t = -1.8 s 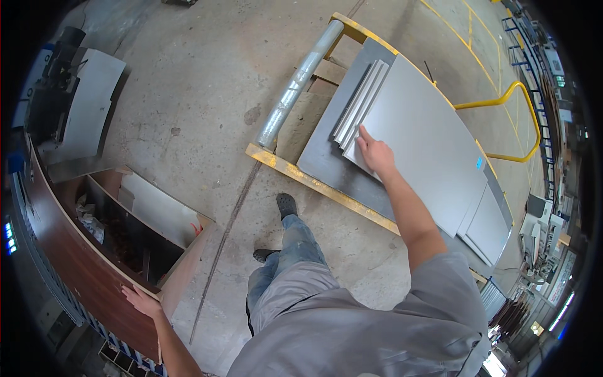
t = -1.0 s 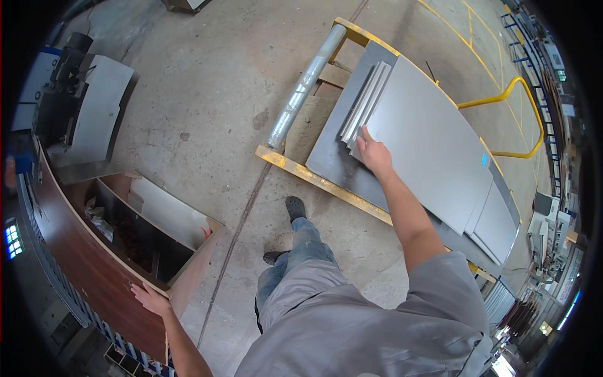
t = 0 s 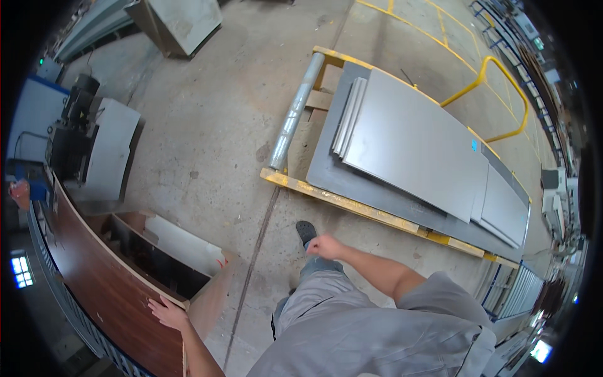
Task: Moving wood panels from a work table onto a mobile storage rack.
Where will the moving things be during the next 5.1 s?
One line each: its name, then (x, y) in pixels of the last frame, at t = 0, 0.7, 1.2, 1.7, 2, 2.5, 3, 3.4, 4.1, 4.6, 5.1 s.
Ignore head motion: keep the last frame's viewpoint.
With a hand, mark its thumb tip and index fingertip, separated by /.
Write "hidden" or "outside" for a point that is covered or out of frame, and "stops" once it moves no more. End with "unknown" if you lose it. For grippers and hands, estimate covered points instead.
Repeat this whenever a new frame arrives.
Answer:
left hand: (161, 296)/(149, 299) (243, 326)/(236, 316) (301, 367)/(302, 364) outside (170, 374)/(162, 373) (149, 351)/(137, 342) (140, 342)/(130, 332) stops
right hand: (311, 251)/(310, 250) (288, 294)/(285, 282) (189, 362)/(180, 358) (166, 364)/(151, 353) (162, 359)/(149, 348) (166, 361)/(160, 353) (174, 371)/(170, 366) stops

